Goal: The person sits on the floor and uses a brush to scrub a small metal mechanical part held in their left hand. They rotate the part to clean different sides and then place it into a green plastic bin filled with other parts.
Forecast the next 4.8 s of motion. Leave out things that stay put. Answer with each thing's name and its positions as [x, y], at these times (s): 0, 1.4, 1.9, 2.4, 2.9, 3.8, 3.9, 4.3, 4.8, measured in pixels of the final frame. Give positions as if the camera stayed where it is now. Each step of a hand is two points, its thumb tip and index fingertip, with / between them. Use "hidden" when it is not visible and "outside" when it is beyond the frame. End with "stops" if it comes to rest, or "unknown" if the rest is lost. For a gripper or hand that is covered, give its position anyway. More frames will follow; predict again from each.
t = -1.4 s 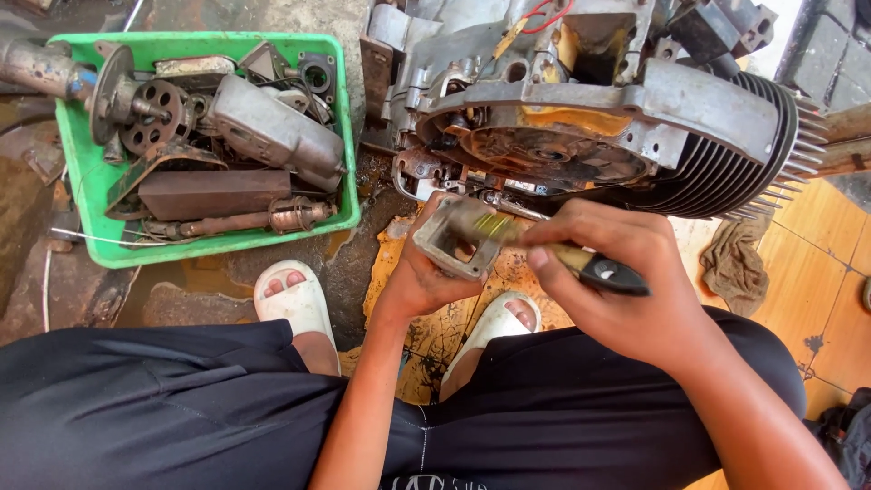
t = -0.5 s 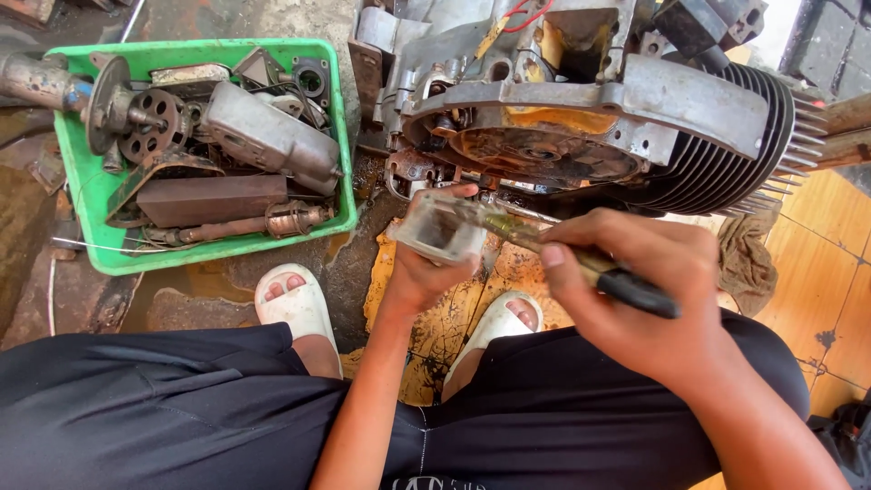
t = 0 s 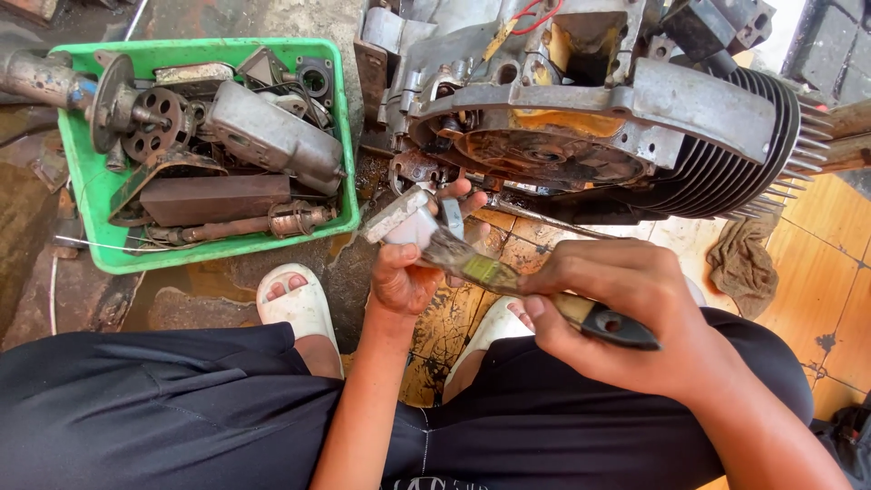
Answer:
paintbrush with black-tipped handle: [538, 293] [572, 276] [573, 293] [526, 314] [506, 325] [498, 313] [503, 289] [486, 315] [486, 314]
small silver flanged intake manifold: [414, 225] [435, 266] [438, 265] [426, 248] [429, 237] [394, 236] [394, 235] [399, 231] [402, 237]
left hand: [420, 249]/[446, 195] [420, 277]/[487, 223] [430, 276]/[476, 216] [414, 230]/[456, 207] [405, 211]/[452, 204] [360, 215]/[407, 191] [362, 214]/[418, 185] [367, 207]/[402, 198] [374, 216]/[411, 204]
right hand: [522, 301]/[525, 300] [563, 267]/[553, 278] [546, 284]/[556, 301] [508, 329]/[514, 329] [489, 347]/[515, 352] [481, 324]/[473, 308] [488, 306]/[484, 289] [476, 337]/[463, 318] [474, 337]/[456, 312]

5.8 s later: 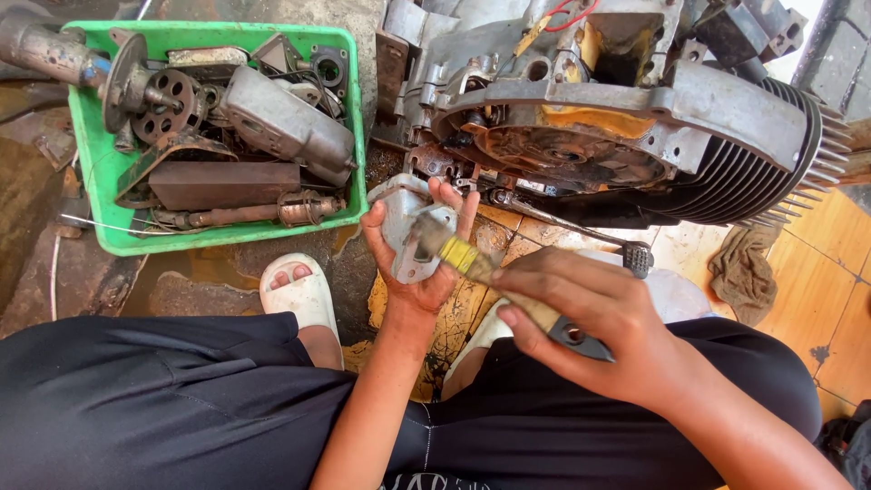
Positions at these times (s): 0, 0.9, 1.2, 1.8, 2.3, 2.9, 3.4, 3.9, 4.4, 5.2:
paintbrush with black-tipped handle: [514, 290] [511, 323] [505, 313] [533, 306] [498, 321] [534, 315] [505, 309] [508, 291] [494, 306] [505, 299]
small silver flanged intake manifold: [411, 227] [426, 239] [422, 239] [444, 245] [441, 246] [443, 245] [426, 240] [417, 243] [417, 231] [404, 221]
left hand: [382, 205]/[417, 191] [399, 219]/[455, 191] [393, 221]/[451, 188] [421, 225]/[494, 186] [417, 224]/[492, 191] [418, 221]/[492, 192] [396, 218]/[471, 179] [383, 220]/[460, 180] [389, 209]/[442, 175] [378, 208]/[435, 174]
right hand: [503, 318]/[494, 287] [496, 335]/[498, 331] [493, 333]/[475, 304] [506, 309]/[508, 316] [481, 328]/[491, 327] [518, 327]/[542, 341] [490, 332]/[472, 301] [486, 300]/[473, 295] [473, 318]/[477, 306] [488, 309]/[495, 302]

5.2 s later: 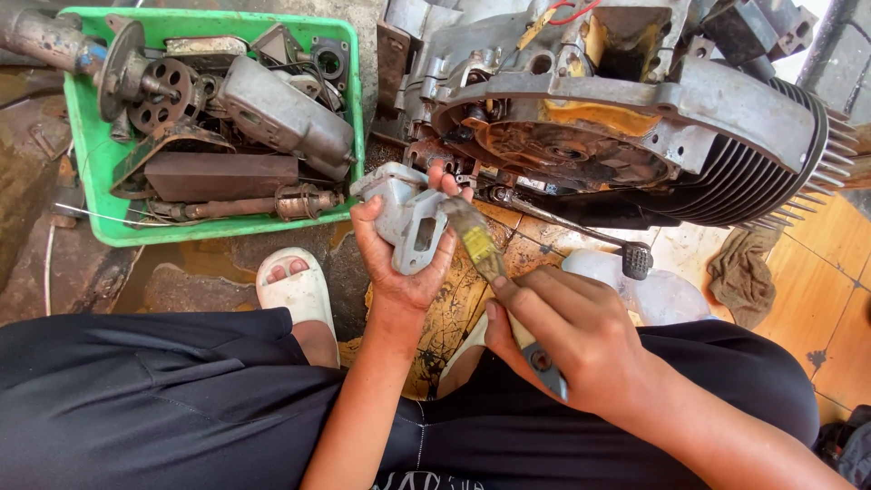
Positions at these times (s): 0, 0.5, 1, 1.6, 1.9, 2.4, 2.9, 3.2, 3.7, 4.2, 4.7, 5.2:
paintbrush with black-tipped handle: [506, 297] [522, 307] [604, 309] [610, 277] [612, 273] [620, 253] [527, 271] [508, 308] [519, 310] [515, 314] [510, 332] [519, 334]
small silver flanged intake manifold: [404, 215] [407, 225] [445, 247] [459, 240] [469, 240] [411, 201] [289, 197] [288, 173] [297, 172] [271, 175] [303, 176] [303, 176]
left hand: [378, 201]/[436, 168] [384, 210]/[456, 165] [427, 260]/[488, 224] [445, 253]/[496, 217] [465, 267]/[483, 234] [414, 210]/[443, 175] [313, 182]/[296, 185] [315, 171]/[258, 165] [326, 179]/[279, 170] [263, 171]/[223, 166] [320, 97]/[301, 85] [283, 76]/[296, 84]
right hand: [489, 307]/[495, 299] [506, 320]/[512, 315] [587, 292]/[584, 309] [590, 261]/[592, 291] [596, 256]/[594, 289] [609, 249]/[607, 246] [507, 287]/[506, 265] [496, 337]/[487, 305] [508, 340]/[494, 302] [503, 344]/[488, 310] [496, 356]/[489, 327] [502, 360]/[501, 332]

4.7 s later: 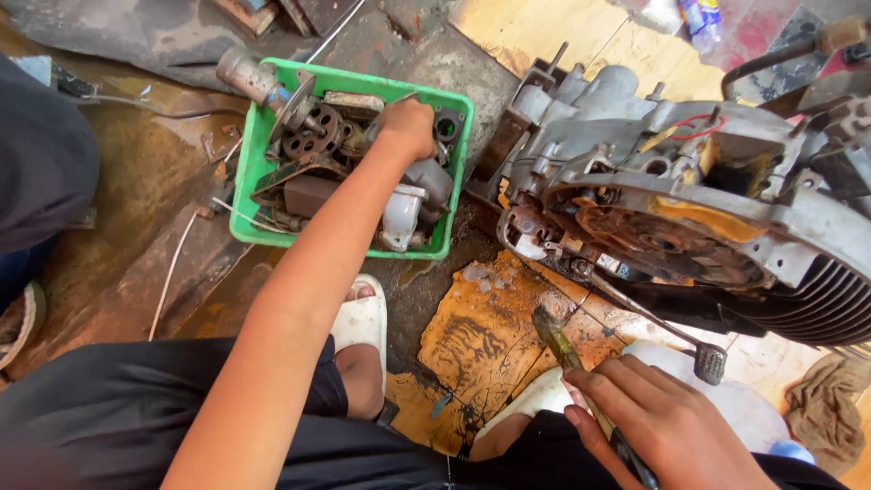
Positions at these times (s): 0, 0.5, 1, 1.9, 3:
paintbrush with black-tipped handle: [588, 392] [595, 398] [604, 400] [601, 396] [660, 414]
larger curved metal manifold with reddish gasket: [426, 138] [425, 136] [424, 133] [371, 66] [565, 285]
left hand: [432, 150]/[419, 138] [404, 128]/[413, 137] [407, 130]/[408, 135] [360, 51]/[344, 43] [479, 238]/[565, 204]
right hand: [570, 412]/[567, 382] [574, 418]/[576, 391] [581, 420]/[582, 394] [585, 429]/[586, 389] [626, 413]/[636, 381]

